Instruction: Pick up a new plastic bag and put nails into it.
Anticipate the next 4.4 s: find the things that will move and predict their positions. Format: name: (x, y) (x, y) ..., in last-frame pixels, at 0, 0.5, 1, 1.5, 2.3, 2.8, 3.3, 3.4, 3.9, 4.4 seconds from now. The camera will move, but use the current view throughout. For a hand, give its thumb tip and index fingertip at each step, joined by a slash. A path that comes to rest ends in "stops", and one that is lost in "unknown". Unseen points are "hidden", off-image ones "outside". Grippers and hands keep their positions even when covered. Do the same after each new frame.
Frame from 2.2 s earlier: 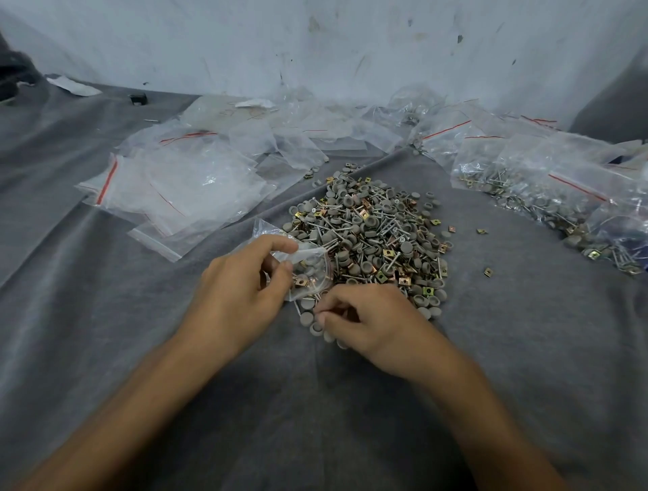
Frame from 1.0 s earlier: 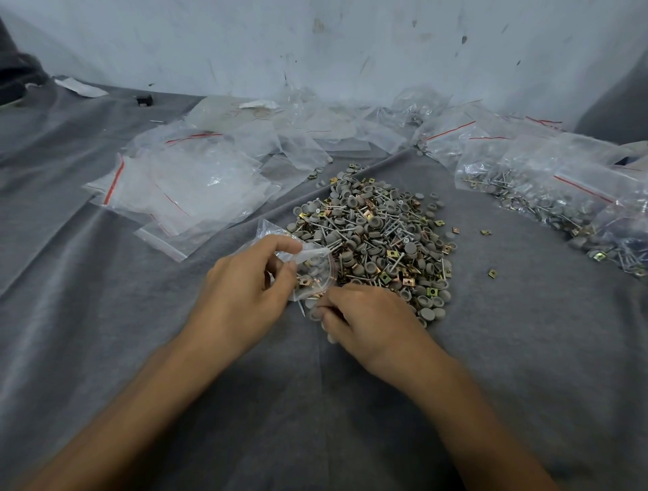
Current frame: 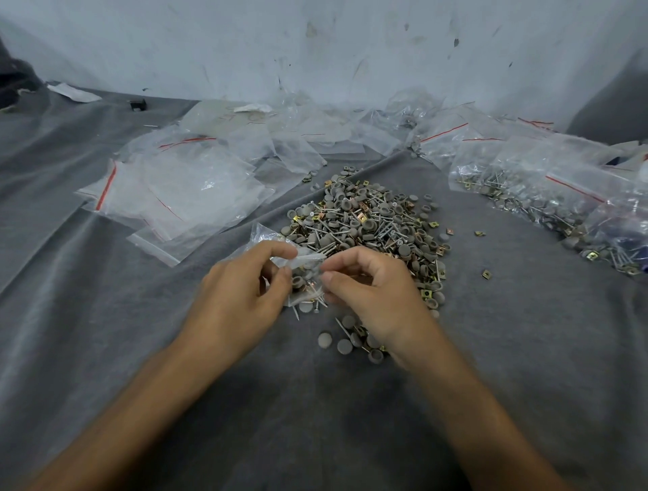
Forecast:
clear zip bag with red stripe: (298, 269) (297, 269) (297, 269) (300, 271) (311, 272) (336, 250) (327, 267) (326, 266) (320, 288) (324, 298)
round gray cap: (325, 340) (325, 340) (326, 315) hidden hidden hidden hidden hidden hidden hidden
left hand: (290, 269)/(298, 255) (289, 267)/(297, 250) (289, 269)/(298, 254) (289, 267)/(299, 253) (306, 262)/(312, 241) (319, 234)/(318, 225) (308, 235)/(312, 228) (307, 233)/(314, 224) (313, 238)/(320, 240) (327, 251)/(333, 247)
right hand: (324, 275)/(322, 272) (324, 326)/(324, 322) (325, 316)/(330, 312) (335, 339)/(335, 329) (324, 252)/(312, 237) (400, 193)/(360, 208) (382, 214)/(352, 239) (374, 218)/(348, 245) (324, 254)/(325, 244) (328, 250)/(335, 257)

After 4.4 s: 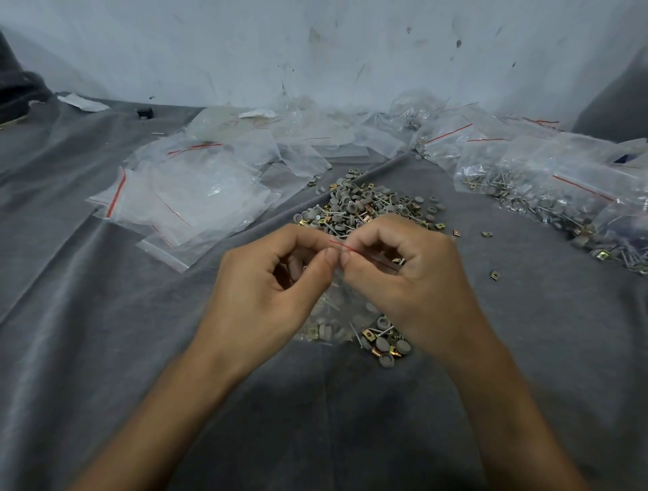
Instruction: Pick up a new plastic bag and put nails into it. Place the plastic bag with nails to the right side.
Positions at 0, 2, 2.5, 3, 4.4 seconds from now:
clear zip bag with red stripe: (334, 302) (349, 223) hidden hidden outside
left hand: (336, 254)/(342, 251) (252, 236)/(262, 228) unknown
right hand: (337, 254)/(344, 260) (347, 287)/(345, 272) unknown

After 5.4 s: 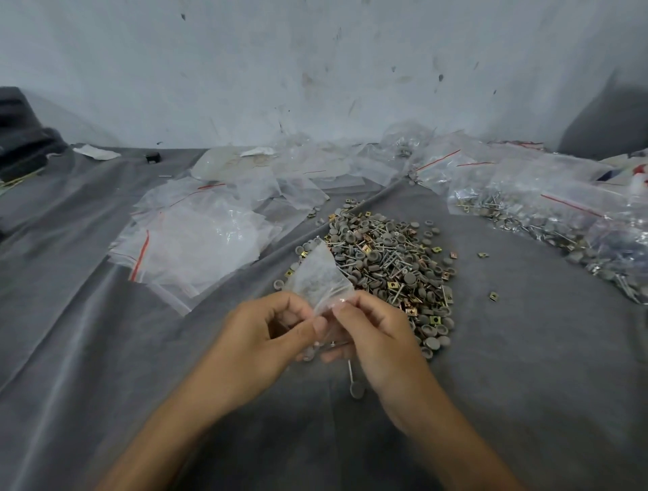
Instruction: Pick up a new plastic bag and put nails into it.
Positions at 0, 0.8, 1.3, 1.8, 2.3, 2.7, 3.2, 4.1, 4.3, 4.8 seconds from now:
clear zip bag with red stripe: (319, 289) (278, 299) (272, 302) (270, 300) (275, 303) stops
left hand: (333, 321)/(319, 327) (269, 297)/(289, 289) (283, 299)/(294, 282) (292, 308)/(305, 281) (302, 316)/(313, 295) (296, 310)/(307, 286) (293, 308)/(306, 283) (296, 312)/(309, 288) (296, 310)/(307, 286) (291, 308)/(304, 283)
right hand: (334, 306)/(320, 318) (349, 313)/(338, 292) (369, 324)/(384, 318) (385, 325)/(381, 318) (314, 325)/(317, 321) (326, 311)/(318, 301) (339, 298)/(329, 277) (307, 336)/(300, 325) (314, 316)/(305, 302) (348, 313)/(343, 307)

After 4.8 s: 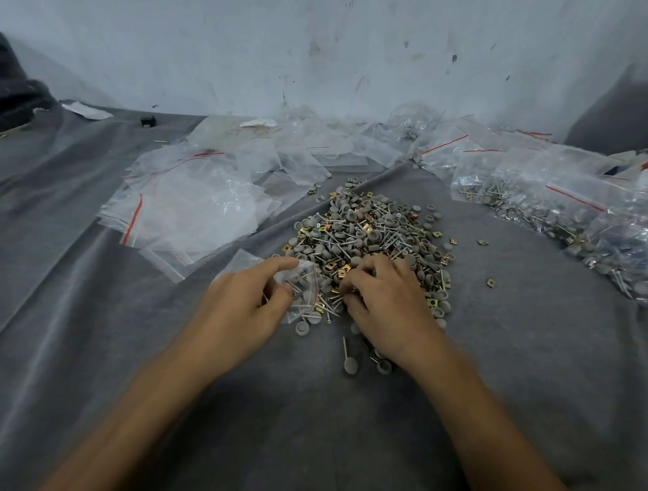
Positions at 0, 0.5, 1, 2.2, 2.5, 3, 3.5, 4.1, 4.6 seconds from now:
right hand: (346, 290)/(340, 284) (321, 292)/(319, 294) (350, 295)/(340, 292) (302, 304)/(298, 296) (320, 286)/(314, 281) (341, 293)/(340, 285) (310, 306)/(311, 302) (333, 295)/(335, 294) (323, 306)/(329, 305)

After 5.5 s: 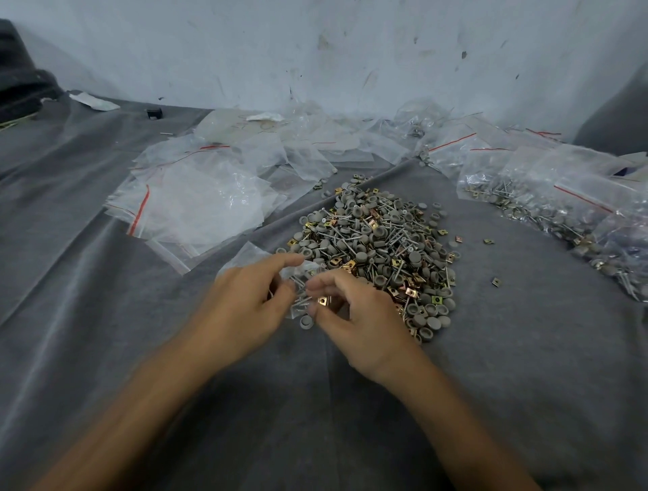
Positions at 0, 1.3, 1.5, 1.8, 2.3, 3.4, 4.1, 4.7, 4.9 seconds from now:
right hand: (311, 303)/(307, 289) (342, 305)/(342, 287) (341, 303)/(343, 292) (347, 303)/(341, 293) (327, 286)/(329, 286) (333, 306)/(336, 303) (365, 301)/(363, 303) (351, 328)/(359, 328) (332, 304)/(336, 306)

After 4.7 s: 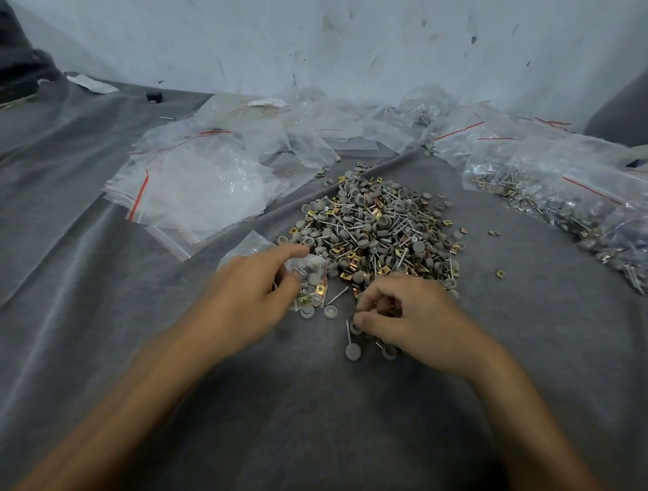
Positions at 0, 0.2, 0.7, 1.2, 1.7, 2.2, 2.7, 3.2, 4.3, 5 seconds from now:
clear zip bag with red stripe: (281, 265) (281, 265) (282, 265) (282, 265) (278, 263) (267, 267) (284, 268) stops
right hand: (353, 317)/(361, 317) (334, 292)/(338, 295) (386, 262)/(381, 265) (386, 275)/(397, 284) (307, 298)/(307, 290) (312, 309)/(299, 303) (327, 297)/(310, 292) (391, 271)/(378, 257) (322, 277)/(327, 283) (392, 267)/(399, 272)

